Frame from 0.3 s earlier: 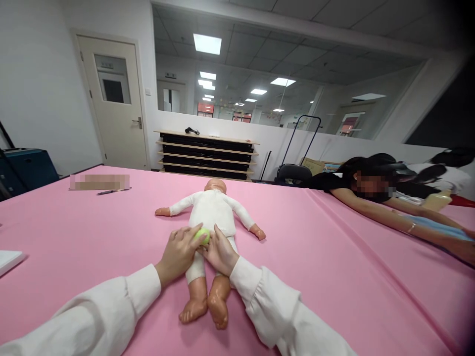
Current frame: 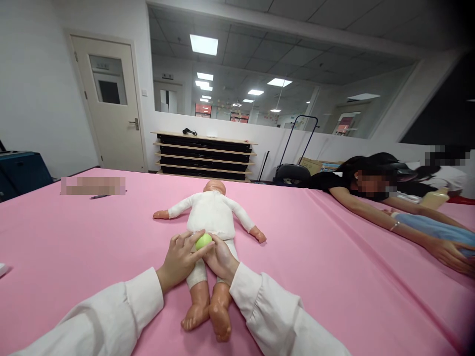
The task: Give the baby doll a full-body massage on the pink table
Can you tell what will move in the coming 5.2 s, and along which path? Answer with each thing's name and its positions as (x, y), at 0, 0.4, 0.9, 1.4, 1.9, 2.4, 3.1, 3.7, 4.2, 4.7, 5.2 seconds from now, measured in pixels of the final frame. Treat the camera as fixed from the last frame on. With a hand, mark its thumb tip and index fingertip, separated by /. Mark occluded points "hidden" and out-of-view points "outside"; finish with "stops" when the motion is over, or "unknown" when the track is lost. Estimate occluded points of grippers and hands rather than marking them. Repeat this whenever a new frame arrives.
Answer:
small clear bottle with green cap: (203, 244) (186, 235) (162, 231) stops
left hand: (195, 247)/(210, 245) (189, 238)/(184, 221) (184, 239)/(178, 220) (203, 268)/(217, 255) (203, 268)/(215, 258) (202, 271)/(216, 262) (201, 270)/(211, 269) (201, 265)/(204, 271) (215, 209)/(219, 199) (212, 211)/(212, 202) (190, 209)/(191, 203)
right hand: (206, 233)/(197, 233) (203, 237)/(197, 233) (204, 237)/(194, 235) (210, 230)/(192, 237) (208, 232)/(195, 238) (209, 232)/(195, 237) (206, 233)/(195, 238) (220, 228)/(216, 218) (208, 209)/(209, 197) (210, 213)/(210, 202) (227, 209)/(238, 208)

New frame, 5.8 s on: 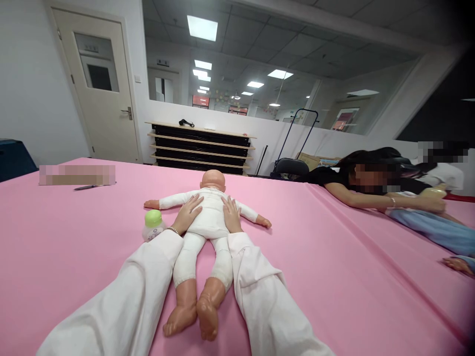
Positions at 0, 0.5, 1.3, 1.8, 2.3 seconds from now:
left hand: (200, 206)/(203, 197) (180, 203)/(180, 197) (183, 204)/(184, 197) (177, 202)/(167, 191) (181, 203)/(180, 197)
right hand: (224, 205)/(221, 197) (240, 211)/(248, 202) (233, 208)/(236, 202) (239, 206)/(248, 197) (234, 208)/(238, 203)

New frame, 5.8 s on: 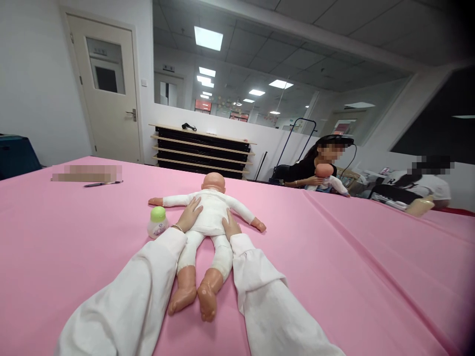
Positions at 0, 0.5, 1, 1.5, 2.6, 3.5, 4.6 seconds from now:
left hand: (201, 206)/(200, 198) (200, 206)/(200, 198) (200, 207)/(200, 199) (208, 243)/(212, 224) (205, 271)/(204, 284) (220, 205)/(220, 193) (203, 259)/(216, 260)

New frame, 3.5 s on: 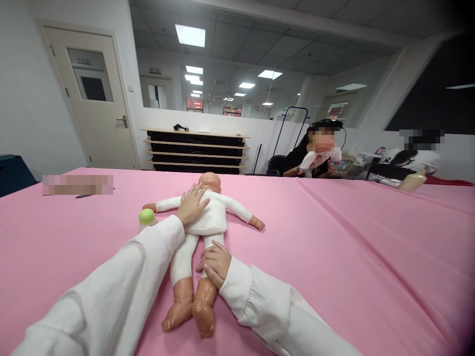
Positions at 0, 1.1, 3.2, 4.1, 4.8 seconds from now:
left hand: (209, 201)/(209, 190) (193, 254)/(206, 253) (215, 213)/(218, 206) (183, 205)/(183, 202) (197, 206)/(195, 202)
right hand: (202, 267)/(196, 272) (207, 261)/(199, 269) (204, 220)/(200, 206) unknown

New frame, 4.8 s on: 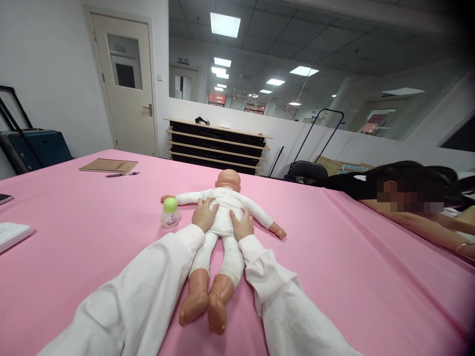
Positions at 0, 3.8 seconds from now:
left hand: (218, 204)/(216, 199) (215, 198)/(206, 192)

